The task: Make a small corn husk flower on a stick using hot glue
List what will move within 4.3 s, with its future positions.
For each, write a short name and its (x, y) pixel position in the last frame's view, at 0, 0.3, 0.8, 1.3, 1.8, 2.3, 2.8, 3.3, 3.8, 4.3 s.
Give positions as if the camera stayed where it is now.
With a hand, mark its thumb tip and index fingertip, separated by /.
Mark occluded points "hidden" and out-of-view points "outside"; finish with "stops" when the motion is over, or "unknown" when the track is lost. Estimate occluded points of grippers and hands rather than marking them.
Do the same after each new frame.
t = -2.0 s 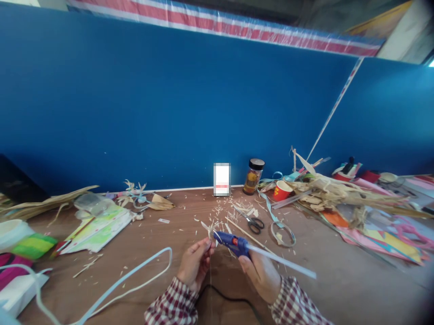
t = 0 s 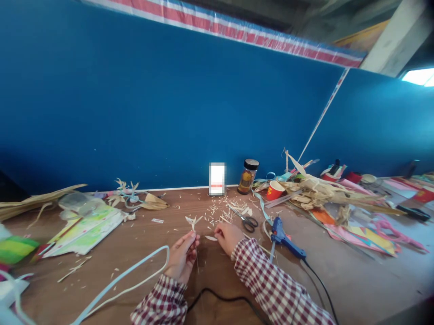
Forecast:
corn husk flower on a stick: (193, 225) (193, 225) (198, 227) (197, 227) (198, 227) (199, 227) (200, 229) stops
small corn husk petal: (212, 238) (211, 239) (211, 248) (209, 245) (211, 241) (209, 229) (201, 224) stops
left hand: (194, 235)/(195, 232) (195, 235)/(195, 232) (200, 237)/(199, 234) (199, 236)/(198, 233) (199, 237)/(198, 234) (200, 239)/(200, 236) stops
right hand: (217, 234)/(217, 234) (215, 242)/(214, 239) (215, 244)/(213, 242) (211, 241)/(215, 237) (214, 235)/(212, 234) (211, 227)/(210, 228) (206, 220)/(203, 222) (204, 226)/(205, 220) stops

